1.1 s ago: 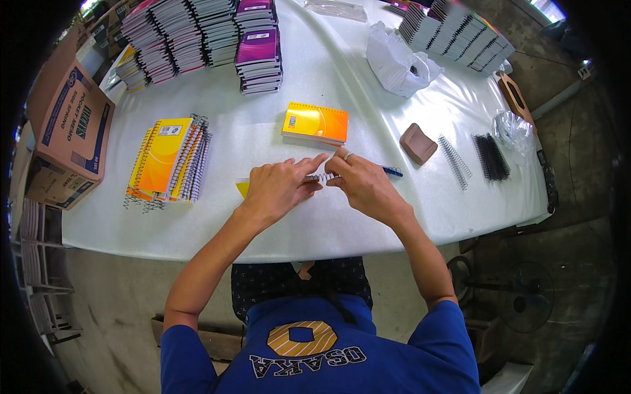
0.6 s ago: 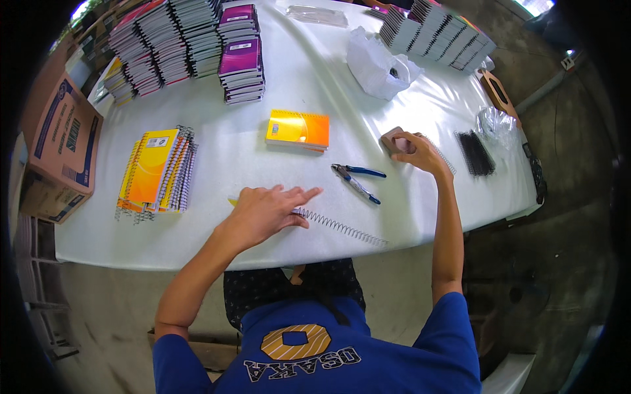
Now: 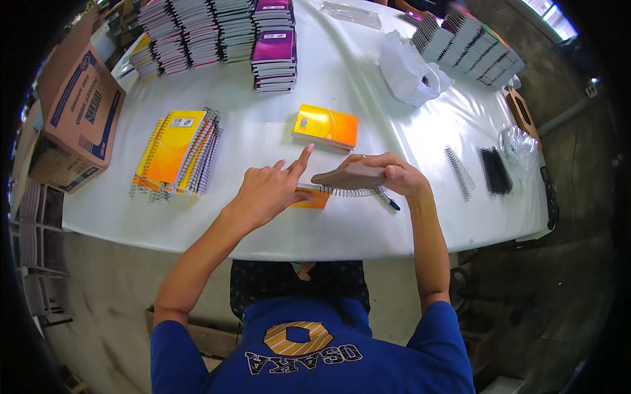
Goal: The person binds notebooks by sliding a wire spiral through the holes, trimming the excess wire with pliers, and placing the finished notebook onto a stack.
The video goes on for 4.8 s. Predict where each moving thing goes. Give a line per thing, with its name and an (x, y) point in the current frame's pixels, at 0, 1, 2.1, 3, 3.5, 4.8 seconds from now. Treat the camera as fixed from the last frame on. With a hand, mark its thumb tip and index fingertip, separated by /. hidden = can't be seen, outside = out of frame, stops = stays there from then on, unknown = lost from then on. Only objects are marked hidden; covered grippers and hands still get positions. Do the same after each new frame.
yellow-orange notebook: (298, 196) (292, 194) (302, 193) (285, 158) (286, 151) (173, 124)
black wire spiral: (347, 191) (323, 197) (309, 181) (294, 156) (297, 153) (186, 128)
brown block tool: (349, 177) (307, 176) (404, 144) (378, 140) stops
blue-handled pliers: (386, 198) (386, 198) (386, 198) (368, 162) (280, 229) (338, 186)
left hand: (305, 200)/(307, 146) (290, 195)/(264, 133) (288, 189)/(295, 164) (291, 180)/(284, 146) (295, 178)/(286, 146) (183, 165)/(176, 117)
right hand: (363, 177)/(339, 171) (336, 180)/(315, 171) (392, 170)/(397, 147) (374, 177)/(373, 159) (276, 262)/(277, 231) (352, 193)/(354, 173)

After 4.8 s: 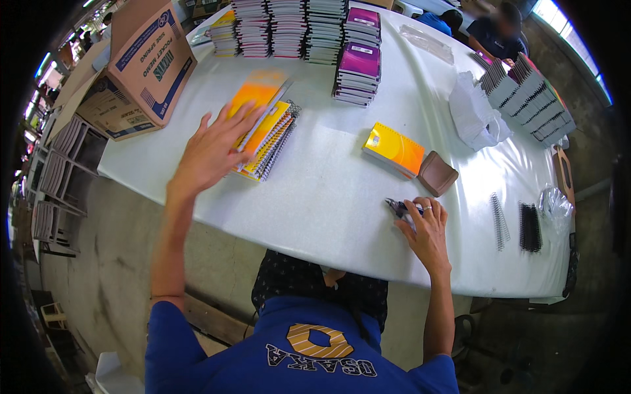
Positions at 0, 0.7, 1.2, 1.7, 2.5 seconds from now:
yellow-orange notebook: (252, 106) (234, 119) stops
black wire spiral: (264, 114) (253, 122) stops
blue-handled pliers: (402, 209) (430, 221) stops
yellow-orange notebook: (394, 148) (384, 139) (370, 204) (358, 201) (358, 201)
black wire spiral: (498, 222) (498, 222) (498, 222) (496, 220) (500, 199)
left hand: (253, 149)/(259, 101) (344, 169)/(326, 108) (362, 204)/(380, 177) (360, 202)/(374, 178) (363, 202)/(375, 174)
right hand: (402, 217)/(408, 200) (401, 143)/(404, 137) (374, 211)/(377, 201) (493, 206)/(495, 206) (484, 188)/(485, 180)

